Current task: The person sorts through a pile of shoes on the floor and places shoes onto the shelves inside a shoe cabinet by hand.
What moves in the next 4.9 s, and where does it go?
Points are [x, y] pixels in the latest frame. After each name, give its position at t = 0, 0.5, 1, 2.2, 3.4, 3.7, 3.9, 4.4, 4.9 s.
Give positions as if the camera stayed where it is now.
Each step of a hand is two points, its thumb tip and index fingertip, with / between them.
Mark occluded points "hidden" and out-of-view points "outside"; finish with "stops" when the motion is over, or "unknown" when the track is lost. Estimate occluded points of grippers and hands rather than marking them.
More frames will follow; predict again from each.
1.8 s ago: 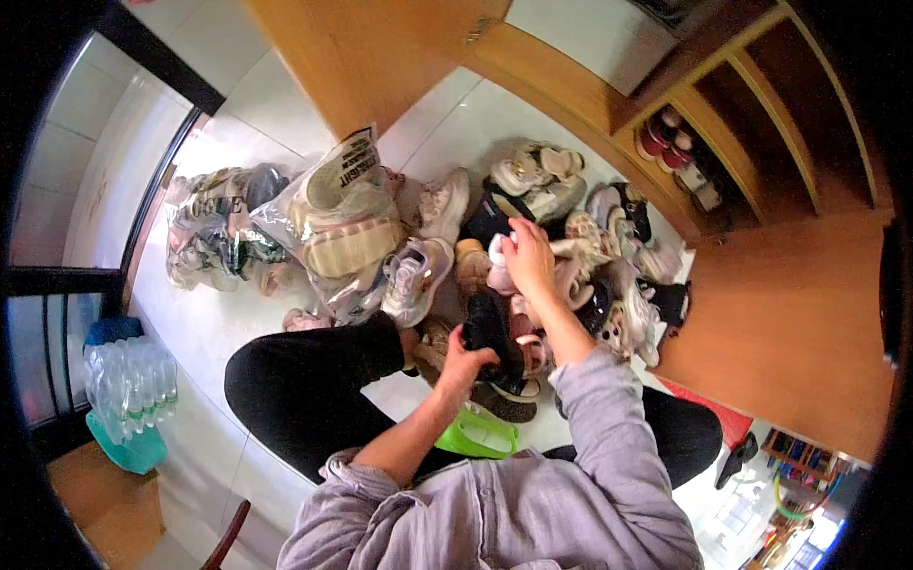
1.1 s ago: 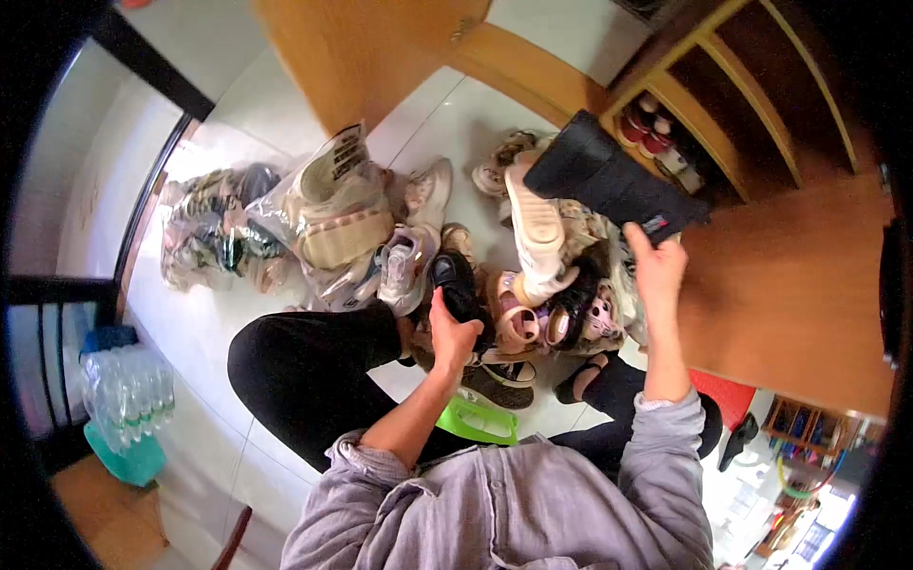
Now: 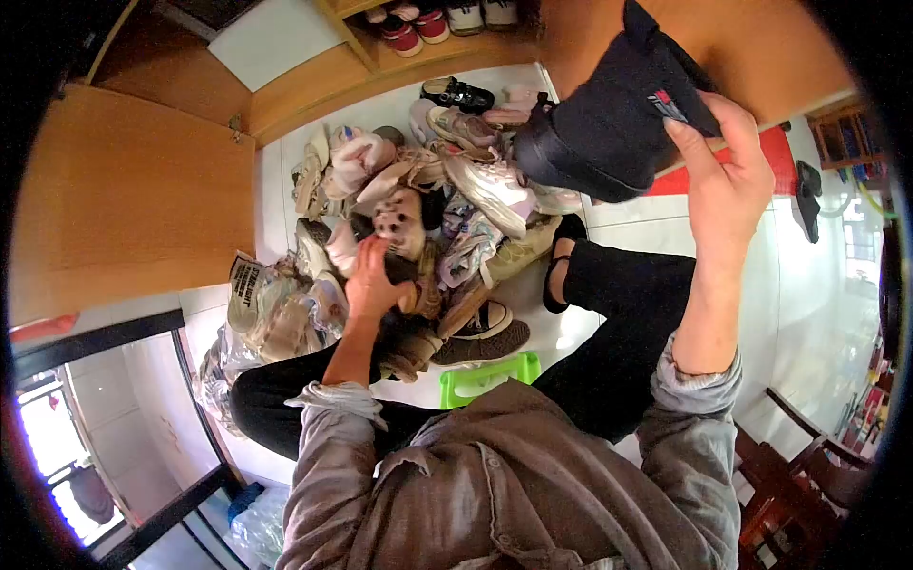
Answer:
black fleece-lined boot: [613, 121] [516, 166] [382, 292] [415, 272] [448, 269] [431, 244] [432, 238] [426, 226] [456, 31]
black fleece-lined boot: [542, 130] [542, 130] [542, 130] [394, 90] [405, 261] [392, 247] [391, 241] [393, 232] [419, 42]
black patent shoe: [382, 254] [358, 245] [361, 251] [361, 251] [361, 251] [361, 251] [361, 251] [361, 251] hidden
left hand: [405, 283]/[386, 241] [424, 276]/[393, 227] [366, 308]/[351, 296] [402, 310]/[405, 296] [438, 302]/[422, 300] [444, 296]/[426, 284] [451, 300]/[426, 273] [435, 266]/[416, 264] [462, 64]/[447, 60]
right hand: [673, 121]/[693, 99] [556, 191]/[546, 181] [462, 240]/[449, 207] [436, 116]/[426, 95] [426, 332]/[459, 268] [434, 294]/[457, 239] [438, 289]/[458, 234] [431, 279]/[451, 225] [441, 79]/[480, 41]

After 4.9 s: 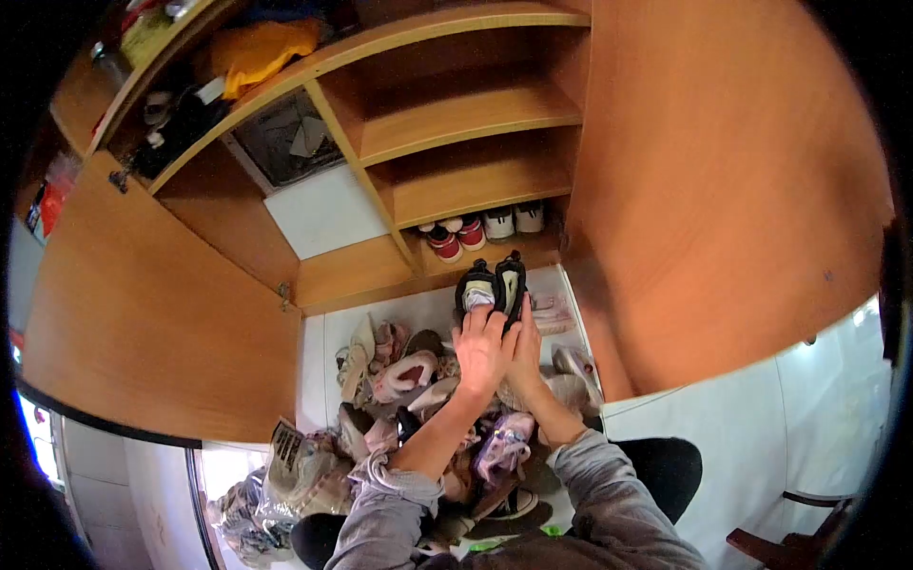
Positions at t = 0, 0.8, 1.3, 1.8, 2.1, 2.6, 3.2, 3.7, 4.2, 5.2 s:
black fleece-lined boot: [511, 288] [492, 295] [495, 299] [438, 348] [427, 362] [376, 296] [398, 280] [496, 296] [537, 231] [524, 225]
black fleece-lined boot: [478, 292] [464, 298] [464, 300] [404, 345] [389, 359] [337, 306] [358, 287] [456, 289] [510, 237] [511, 226]
pair of white and brown sneakers: [514, 219] [511, 227] [515, 235] [503, 282] [449, 223] [452, 210] [441, 199] stops
left hand: [516, 326]/[503, 320] [487, 333]/[476, 324] [493, 336]/[486, 319] [424, 372]/[410, 370] [415, 388]/[400, 390] [374, 326]/[359, 331] [399, 312]/[380, 319] [484, 314]/[469, 307] [538, 253]/[531, 245] [520, 230]/[515, 220]
right hand: [496, 331]/[528, 295] [509, 231]/[515, 204] [515, 241]/[520, 226] [508, 293]/[511, 274] [469, 262]/[465, 244] [466, 244]/[462, 228] [448, 221]/[440, 190] [531, 286]/[527, 267] [543, 257]/[545, 231] [512, 239]/[527, 219]

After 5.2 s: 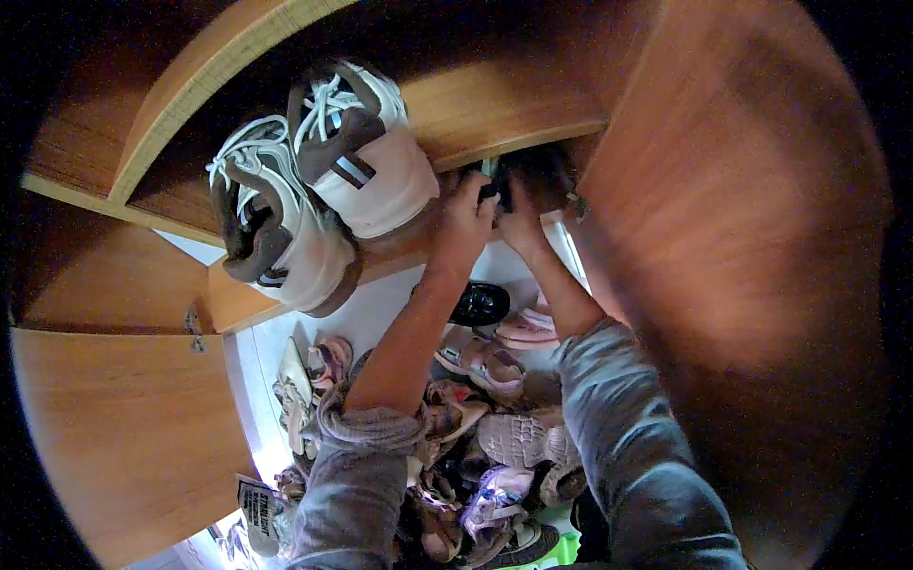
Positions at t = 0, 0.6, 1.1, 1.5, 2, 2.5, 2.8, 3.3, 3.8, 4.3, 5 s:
black fleece-lined boot: [502, 180] [526, 171] [495, 182] stops
black fleece-lined boot: [478, 182] [485, 174] [454, 197] stops
pair of white and brown sneakers: [322, 188] [322, 188] [322, 188] [345, 142] [477, 63] [470, 57] [465, 73] stops
pale pink chunky sneaker: [525, 439] [525, 439] [525, 439] [525, 439] [525, 439] [525, 439] [525, 439] [526, 446] [538, 492] [507, 521] [514, 533]
left hand: [495, 196]/[484, 174] [464, 184]/[468, 156] [316, 312]/[230, 284] [331, 235]/[269, 198] [447, 102]/[375, 61] [442, 93]/[379, 59] [461, 300]/[408, 231] outside outside outside outside
right hand: [482, 202]/[505, 162] [470, 179]/[500, 142] [416, 256]/[461, 156] [388, 177]/[448, 46] [508, 89]/[574, 35] [502, 85]/[567, 33] [521, 193]/[555, 130] [548, 468]/[568, 436] [550, 516]/[576, 484] [535, 547]/[524, 541] [520, 547]/[520, 533]

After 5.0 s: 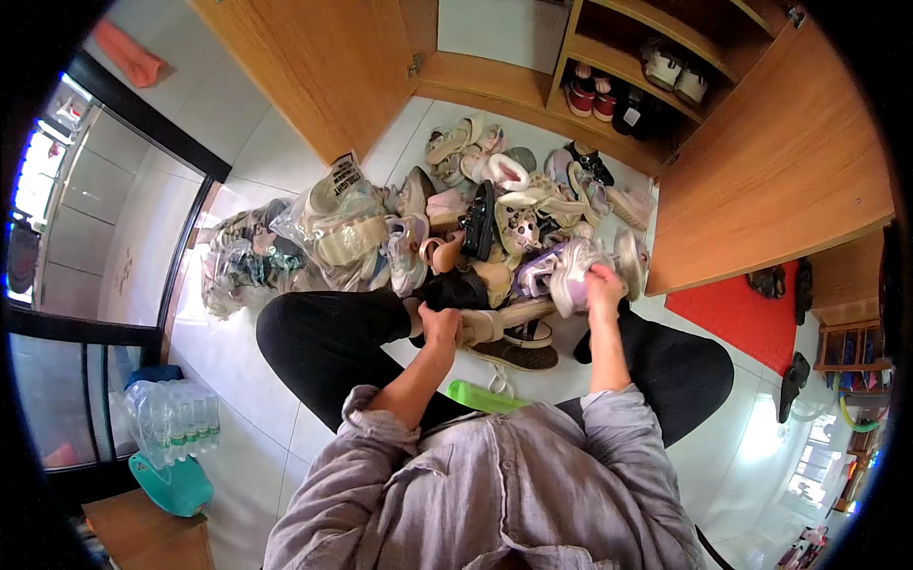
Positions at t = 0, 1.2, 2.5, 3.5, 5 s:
beige fur-lined shoe: [476, 326] [524, 262] [503, 287] [587, 227] [637, 117]
beige fur-lined shoe: [599, 292] [599, 292] [600, 282] [620, 229] [659, 145]
pale pink chunky sneaker: [578, 274] [564, 246] stops
left hand: [456, 310]/[426, 300] [446, 309]/[429, 306] [494, 280]/[486, 270] [595, 224]/[585, 196] [637, 132]/[628, 111]
right hand: [587, 272]/[591, 263] [526, 291]/[536, 249] [609, 298]/[611, 292] [622, 256]/[630, 243] [648, 147]/[672, 149]

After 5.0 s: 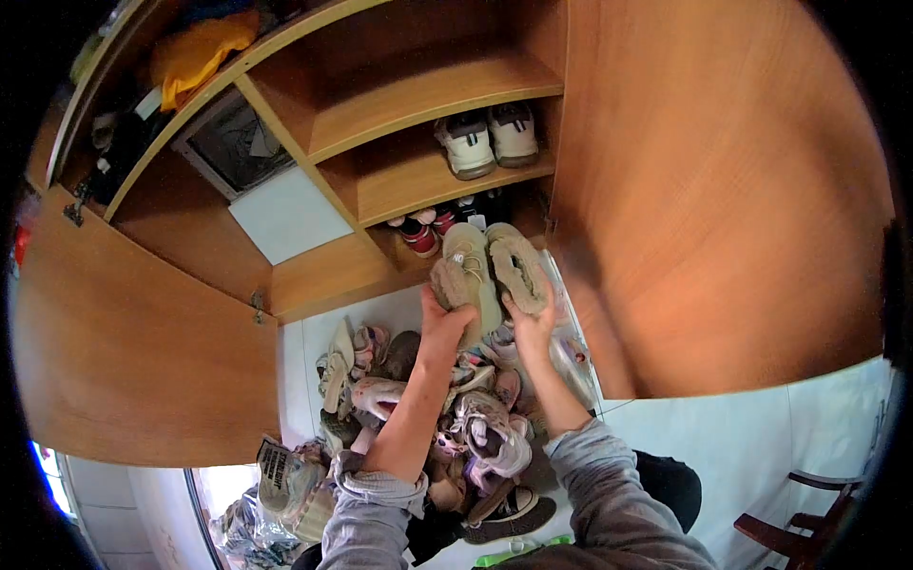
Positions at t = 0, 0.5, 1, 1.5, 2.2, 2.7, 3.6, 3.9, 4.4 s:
beige fur-lined shoe: [465, 278] [493, 223] [487, 214] [488, 209] [499, 206] [485, 210] hidden hidden hidden
beige fur-lined shoe: [518, 268] [537, 212] [527, 196] [523, 196] [521, 190] [525, 198] [531, 200] [514, 194] hidden
left hand: [475, 306]/[452, 275] [498, 231]/[487, 215] [487, 216]/[473, 205] [490, 211]/[474, 204] [504, 191]/[492, 187] [500, 200]/[491, 192] [487, 201]/[469, 202] [494, 207]/[480, 204] [488, 194]/[487, 189]
right hand: [502, 299]/[534, 268] [525, 231]/[550, 217] [509, 204]/[532, 187] [513, 189]/[528, 176] [504, 218]/[524, 181] [523, 205]/[528, 193] [528, 210]/[532, 204] [509, 201]/[520, 203] [504, 191]/[519, 179]

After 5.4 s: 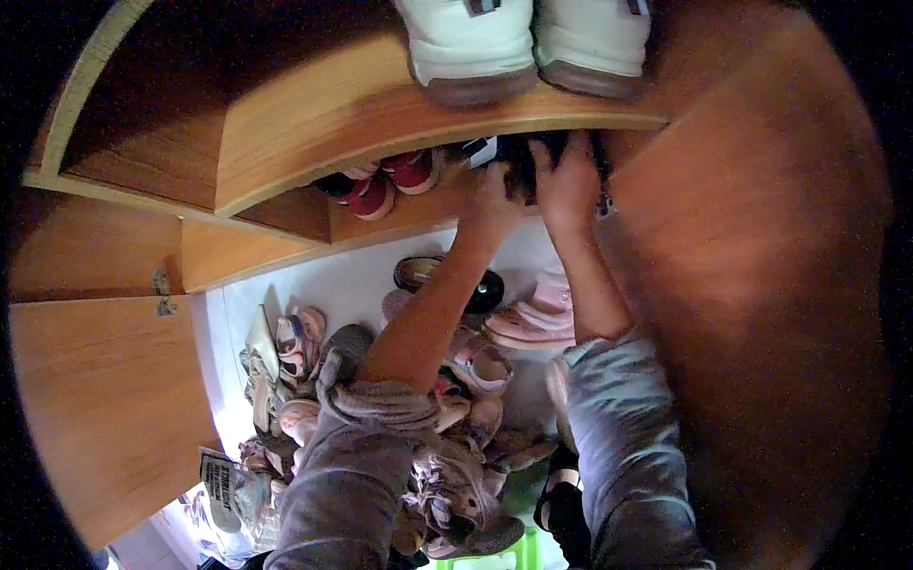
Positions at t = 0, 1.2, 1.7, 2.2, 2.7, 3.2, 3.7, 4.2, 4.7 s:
black fleece-lined boot: [492, 155] [477, 143] stops
pale pink chunky sneaker: [454, 489] [459, 515] [478, 491] [496, 466] [513, 440] [539, 433] stops
black leather buckle boot: hidden [388, 557] [388, 557] [388, 557] [389, 555] outside [353, 562] outside [425, 559]
black leather buckle boot: hidden hidden hidden hidden hidden [423, 498] [430, 458] outside outside
right hand: [533, 147]/[571, 124] [443, 547]/[454, 517] unknown

